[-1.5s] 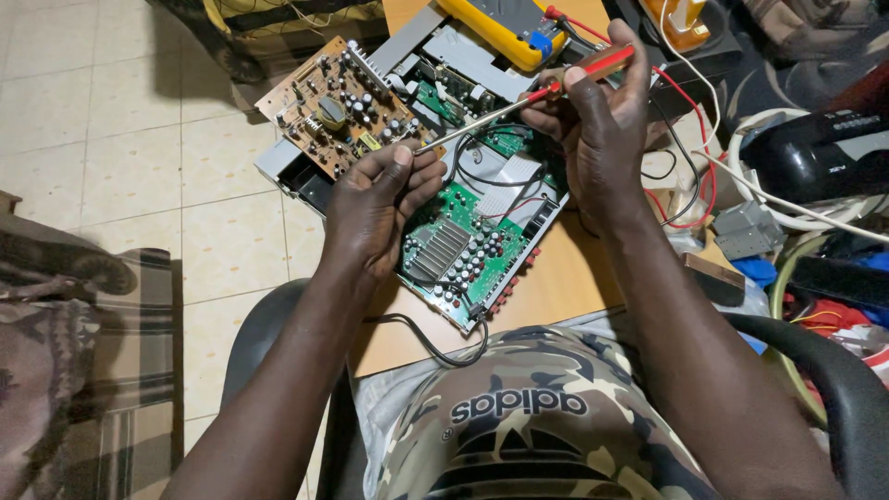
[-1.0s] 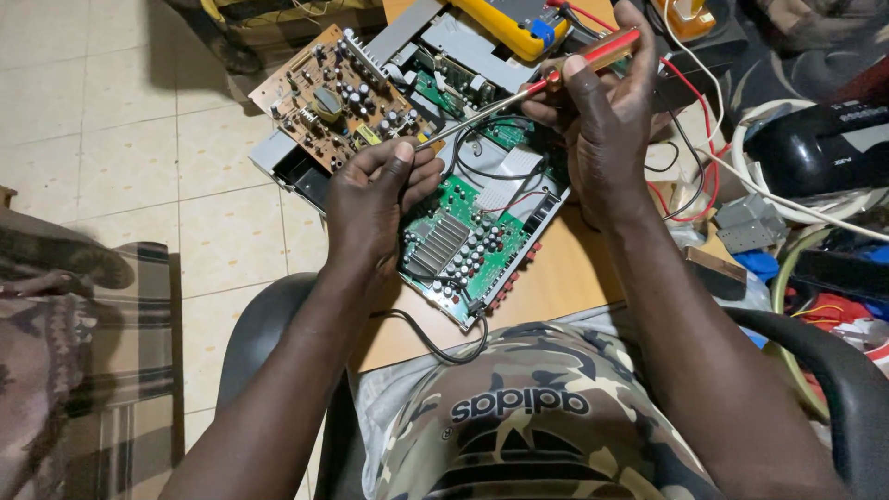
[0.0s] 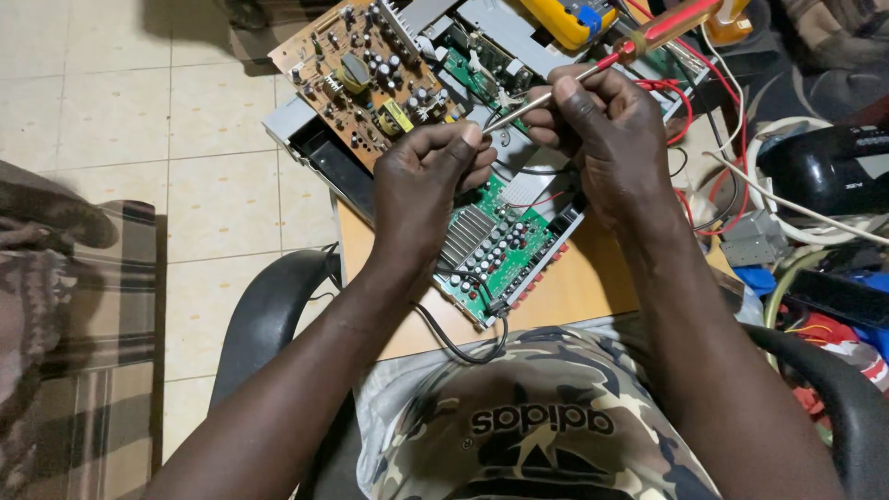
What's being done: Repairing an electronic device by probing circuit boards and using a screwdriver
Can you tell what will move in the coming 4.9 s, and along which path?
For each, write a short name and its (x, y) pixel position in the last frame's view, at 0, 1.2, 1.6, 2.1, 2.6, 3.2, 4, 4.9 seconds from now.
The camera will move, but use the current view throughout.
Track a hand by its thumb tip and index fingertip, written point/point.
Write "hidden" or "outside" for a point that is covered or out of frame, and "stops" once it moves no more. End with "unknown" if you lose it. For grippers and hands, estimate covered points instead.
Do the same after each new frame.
red-handled screwdriver: (611, 58) (626, 118) (544, 216) (522, 235) (534, 225) (516, 191) (485, 148) (431, 189)
open electronic device with circuit boards: (500, 139) (500, 139) (500, 139) (500, 139) (491, 145) (488, 163) (485, 137) (468, 153)
left hand: (473, 135)/(473, 127) (446, 272)/(451, 267) (449, 273)/(457, 268) (455, 306)/(444, 272) (436, 297)/(429, 279) (421, 298)/(417, 295) (379, 244)/(405, 236) (396, 269)/(396, 247)
right hand: (560, 85)/(556, 82) (542, 198)/(539, 161) (511, 277)/(494, 249) (503, 290)/(479, 264) (494, 283)/(477, 259) (462, 263)/(456, 232) (444, 229)/(433, 192) (414, 259)/(404, 232)

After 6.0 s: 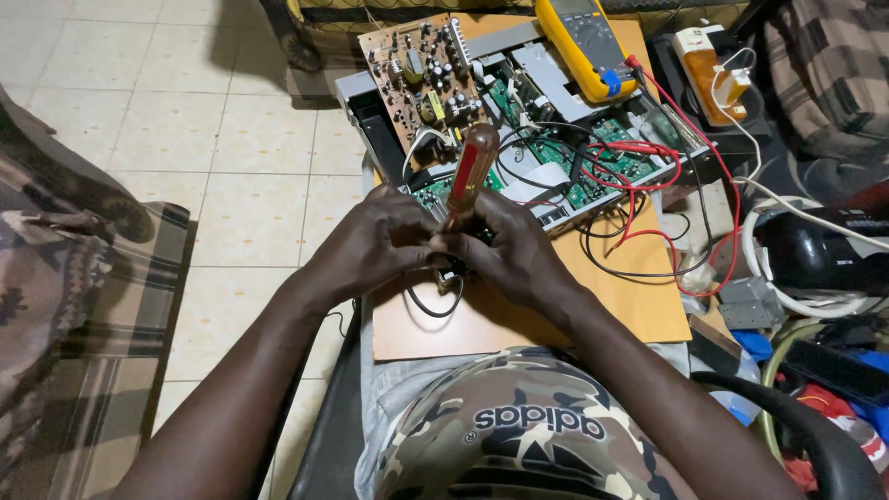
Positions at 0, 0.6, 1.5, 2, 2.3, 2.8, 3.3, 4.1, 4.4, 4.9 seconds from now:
red-handled screwdriver: (465, 190) (463, 172) (459, 180) (459, 196) (459, 194) (450, 195) (455, 209) (440, 222) (509, 168) (595, 195)
left hand: (439, 259)/(441, 236) (446, 259)/(434, 257) (438, 280)/(436, 268) (435, 281)/(449, 257) (429, 278)/(437, 255) (430, 276)/(440, 264) (441, 277)/(450, 259) (437, 276)/(455, 260) (436, 286)/(430, 267) (435, 278)/(430, 265)
right hand: (438, 240)/(446, 225) (455, 176)/(464, 89) (440, 204)/(433, 119) (439, 218)/(445, 116) (430, 219)/(438, 130) (446, 216)/(413, 134) (426, 227)/(428, 149) (450, 263)/(410, 180) (482, 184)/(551, 55) (579, 205)/(596, 198)

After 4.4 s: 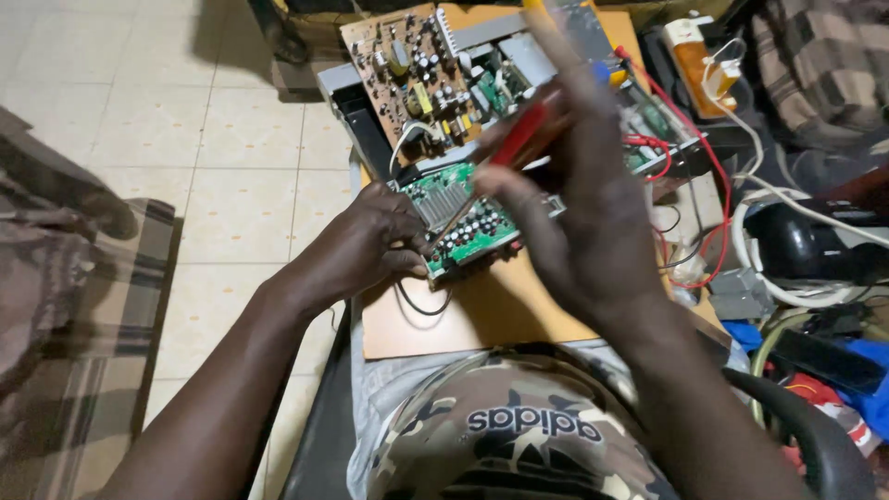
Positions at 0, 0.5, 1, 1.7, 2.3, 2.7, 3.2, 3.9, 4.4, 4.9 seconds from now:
red-handled screwdriver: (503, 156) (592, 183) (575, 208) (558, 243) (553, 254) (582, 204) (546, 132) (449, 118) stops
open electronic device with circuit boards: (499, 133) (502, 128) (507, 136) (521, 160) (519, 171) stops
black multimeter probe: (568, 161) (568, 161) (568, 161) (568, 161) (568, 161) hidden hidden hidden (546, 222) (607, 202)
left hand: (431, 279)/(424, 260) (430, 270)/(425, 257) (408, 276)/(404, 253) (369, 261)/(383, 251) (414, 198)/(449, 187) (462, 197)/(469, 195) (438, 179)/(476, 190) (432, 165)/(449, 190) (429, 162)/(449, 187) (431, 164)/(446, 195)
right hand: (475, 173)/(546, 33) (576, 193)/(594, 186) (556, 220)/(571, 204) (540, 259)/(556, 245) (526, 266)/(546, 254) (545, 200)/(569, 224) (583, 68)/(547, 115) (526, 239)/(524, 207) (553, 235)/(547, 204) (668, 198)/(660, 191)

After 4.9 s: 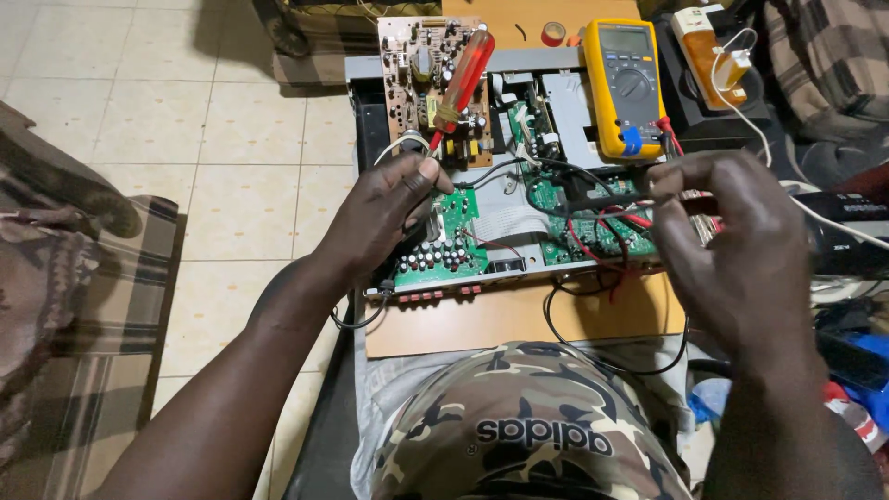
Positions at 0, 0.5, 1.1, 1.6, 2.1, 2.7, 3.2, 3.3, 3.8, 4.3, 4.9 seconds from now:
red-handled screwdriver: (447, 117) (452, 121) (453, 124) (454, 123) (463, 128) (486, 146) (496, 152) (496, 153) (496, 153) (496, 153) (477, 140)
black multimeter probe: (611, 203) (651, 285) (544, 324) stops
white ribbon cable: (511, 225) (511, 225) (511, 225) (485, 231) (490, 209) (489, 210) (492, 210) (492, 210) (497, 210) (497, 210) (488, 209)
left hand: (432, 164)/(447, 195) (436, 166)/(448, 198) (436, 166)/(454, 191) (437, 166)/(453, 194) (461, 194)/(461, 180) (477, 208)/(478, 192) (469, 206)/(477, 197) (470, 207)/(477, 197) (468, 205)/(479, 195) (470, 205)/(480, 197) (456, 193)/(466, 185)
right hand: (674, 199)/(665, 193) (716, 345)/(698, 337) (534, 219)/(520, 205) (493, 227)/(496, 237) (497, 214)/(491, 217) (492, 211)/(489, 208) (493, 215)/(488, 214) (493, 215)/(488, 212) (506, 186)/(488, 199) (506, 182)/(493, 199) (493, 215)/(496, 224)

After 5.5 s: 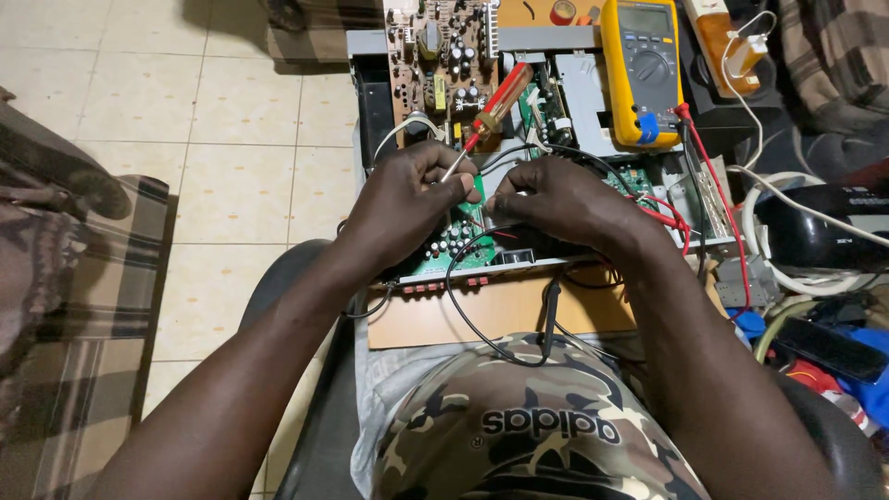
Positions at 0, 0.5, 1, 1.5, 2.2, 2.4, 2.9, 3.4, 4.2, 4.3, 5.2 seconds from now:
red-handled screwdriver: (486, 122) (486, 123) (486, 125) (487, 125) (488, 126) (488, 126) (487, 127) (487, 127) (487, 127) (489, 126) (634, 62)
white ribbon cable: (490, 208) (490, 209) (488, 211) (497, 201) (495, 202) (495, 202) (495, 200) (491, 204) (491, 204) (496, 213) (519, 210)
left hand: (468, 179)/(474, 172) (469, 179)/(477, 168) (469, 180)/(477, 166) (469, 179)/(476, 166) (470, 179)/(477, 167) (473, 181)/(478, 168) (468, 178)/(476, 168) (470, 179)/(475, 168) (468, 179)/(472, 167) (469, 174)/(474, 169) (472, 173)/(471, 190)
right hand: (496, 208)/(493, 216) (493, 208)/(494, 217) (486, 204)/(492, 219) (480, 219)/(494, 227) (481, 216)/(493, 223) (479, 216)/(494, 220) (485, 213)/(492, 220) (479, 222)/(513, 228) (474, 216)/(501, 226) (484, 195)/(497, 197) (639, 67)/(596, 77)

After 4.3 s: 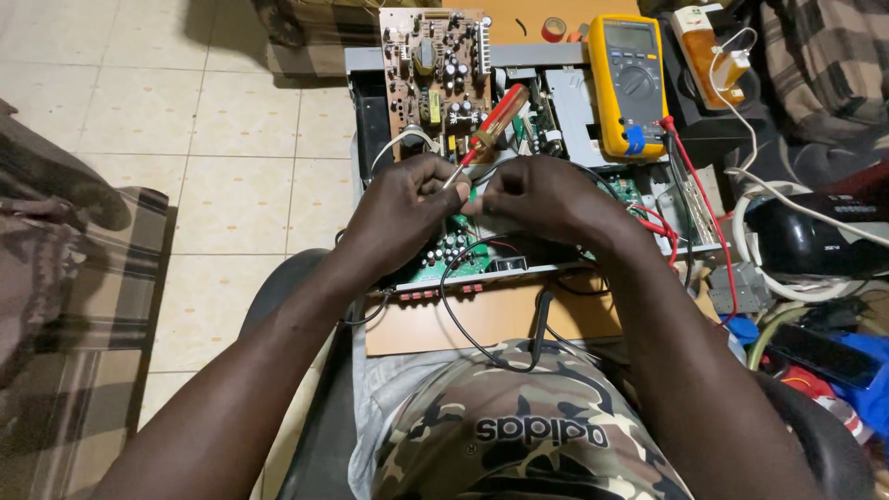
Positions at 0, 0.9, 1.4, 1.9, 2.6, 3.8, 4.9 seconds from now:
red-handled screwdriver: (483, 139) (619, 79) (603, 155) (632, 150) (623, 146) (512, 81) (504, 84)
white ribbon cable: (492, 222) (514, 220) stops
left hand: (465, 184)/(470, 180) (468, 184)/(467, 200) (446, 179)/(456, 172) (454, 181)/(461, 165) (464, 180)/(472, 163) (476, 166)/(480, 159) (473, 172)/(479, 162)
right hand: (479, 204)/(492, 207) (623, 84)/(584, 93) (601, 156)/(592, 140) (640, 143)/(608, 145) (633, 143)/(607, 147) (501, 106)/(535, 2) (484, 103)/(489, 15)

